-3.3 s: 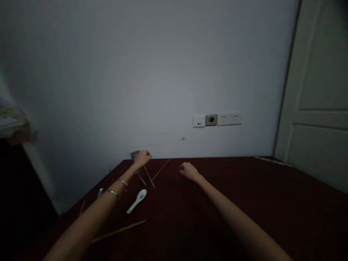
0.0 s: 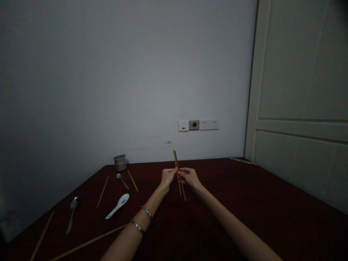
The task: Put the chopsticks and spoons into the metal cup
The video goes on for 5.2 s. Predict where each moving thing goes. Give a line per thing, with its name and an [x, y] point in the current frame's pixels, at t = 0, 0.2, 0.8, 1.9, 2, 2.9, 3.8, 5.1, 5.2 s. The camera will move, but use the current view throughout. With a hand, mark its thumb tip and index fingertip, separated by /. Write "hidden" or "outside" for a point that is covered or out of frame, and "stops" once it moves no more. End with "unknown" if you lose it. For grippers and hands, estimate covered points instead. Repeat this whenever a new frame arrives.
brown wooden chopstick: [177, 173] [177, 175] [175, 181] [167, 208] stops
brown wooden chopstick: [180, 175] [179, 178] [178, 184] [169, 212] [169, 213] [169, 217] hidden [169, 214] [169, 214]
light bamboo chopstick: [103, 191] [103, 191] [103, 191] [103, 191] [103, 191] [103, 191] [103, 191] [132, 164] [144, 163]
light bamboo chopstick: [133, 181] [133, 181] [133, 181] [133, 181] [133, 181] [133, 181] [133, 181] [171, 169] [178, 167]
left hand: [179, 167]/[179, 173] [178, 168]/[178, 175] [175, 169]/[175, 175] [168, 192]/[166, 192] [169, 191]/[167, 191] [167, 187]/[164, 189] [109, 185]/[105, 187] [138, 156]/[138, 158] [145, 156]/[146, 158]
right hand: [178, 172]/[179, 171] [177, 174]/[177, 172] [174, 180]/[175, 177] [164, 205]/[170, 207] [164, 206]/[170, 208] [163, 202]/[169, 203] [137, 180]/[137, 179] [172, 169]/[171, 172] [178, 168]/[178, 171]

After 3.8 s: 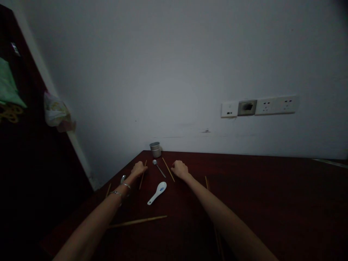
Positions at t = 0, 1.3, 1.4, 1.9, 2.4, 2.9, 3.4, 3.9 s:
light bamboo chopstick: [143, 174] [169, 153] [182, 154] [233, 180] [236, 185] [238, 189] [235, 192] [232, 194]
light bamboo chopstick: [169, 169] [216, 164] [227, 164] [251, 181] [243, 192] [240, 193] [237, 197] [236, 198]
left hand: [147, 168]/[144, 170] [173, 144]/[173, 147] [182, 145]/[182, 148] [227, 164]/[226, 166] [229, 168]/[229, 169] [231, 171]/[232, 173] [231, 172]/[229, 176] [230, 175]/[227, 180]
right hand: [172, 169]/[173, 167] [215, 163]/[214, 167] [226, 164]/[225, 167] [247, 180]/[243, 179] [238, 189]/[234, 188] [236, 190]/[233, 188] [232, 194]/[230, 193] [231, 197]/[229, 196]

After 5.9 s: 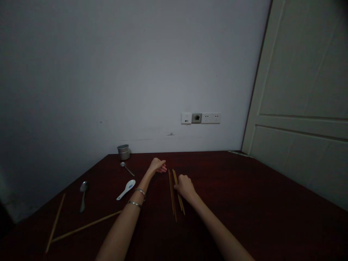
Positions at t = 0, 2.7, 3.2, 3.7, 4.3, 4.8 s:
light bamboo chopstick: [56, 221] hidden hidden hidden [141, 152] [177, 167]
light bamboo chopstick: [90, 225] [94, 226] [92, 227] [96, 223] [172, 165] [186, 170]
right hand: [178, 187]/[179, 182] [105, 224]/[102, 226] [106, 220]/[101, 225] [108, 217]/[102, 221] [173, 165]/[172, 160] [187, 168]/[186, 163]

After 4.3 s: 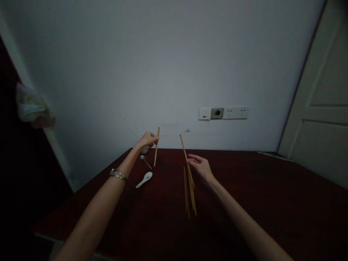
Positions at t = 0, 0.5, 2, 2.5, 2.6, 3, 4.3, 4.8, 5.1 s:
light bamboo chopstick: [157, 146] [191, 163] [195, 174] [195, 174] [195, 174] [196, 175] [197, 187] stops
light bamboo chopstick: [187, 161] [203, 168] [197, 180] [198, 179] [198, 179] [199, 181] [199, 192] stops
left hand: [158, 140]/[157, 143] [191, 155]/[191, 158] [197, 161]/[196, 163] [198, 161]/[195, 164] [198, 161]/[195, 164] [198, 162]/[196, 164] [183, 160]/[183, 166] stops
right hand: [188, 162]/[187, 156] [203, 166]/[202, 161] [195, 173]/[192, 170] [195, 169]/[197, 169] [194, 170]/[196, 170] [194, 171]/[197, 171] [196, 182]/[198, 178] stops

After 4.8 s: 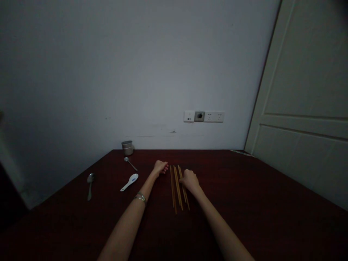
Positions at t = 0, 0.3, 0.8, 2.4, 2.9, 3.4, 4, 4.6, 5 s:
small round metal spoon: [130, 163] [130, 163] [130, 163] hidden [153, 150] [170, 147] [182, 154] [184, 161] [181, 159]
left hand: [168, 162]/[168, 167] [169, 162]/[168, 166] [160, 146]/[160, 149] unknown
right hand: [182, 181]/[184, 177] [182, 180]/[184, 176] [172, 162]/[172, 162] [169, 163]/[168, 165] [168, 154]/[168, 155] [174, 157]/[175, 159] [185, 156]/[184, 158] [183, 146]/[185, 150] [185, 144]/[187, 149]

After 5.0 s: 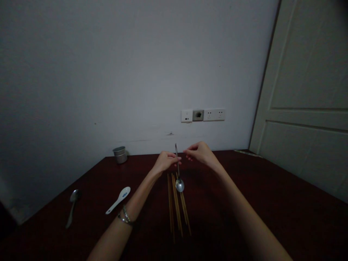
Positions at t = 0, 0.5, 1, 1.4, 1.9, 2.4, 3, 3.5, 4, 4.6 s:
small round metal spoon: [178, 170] [177, 168] [182, 176] [188, 188] stops
left hand: [182, 158]/[180, 163] [180, 158]/[178, 164] [181, 161]/[179, 167] [168, 160]/[167, 169] [164, 163]/[165, 170] [164, 164]/[165, 172] [165, 166]/[165, 174] [164, 168]/[165, 176] [163, 168]/[164, 175] [124, 170]/[122, 174]
right hand: [182, 152]/[184, 157] [176, 170]/[178, 172] [180, 175]/[183, 179] [188, 191]/[188, 190] [187, 191]/[187, 190] [187, 190]/[186, 189] [186, 190]/[186, 189] [189, 184]/[192, 185] [199, 174]/[201, 180] [200, 177]/[201, 182]

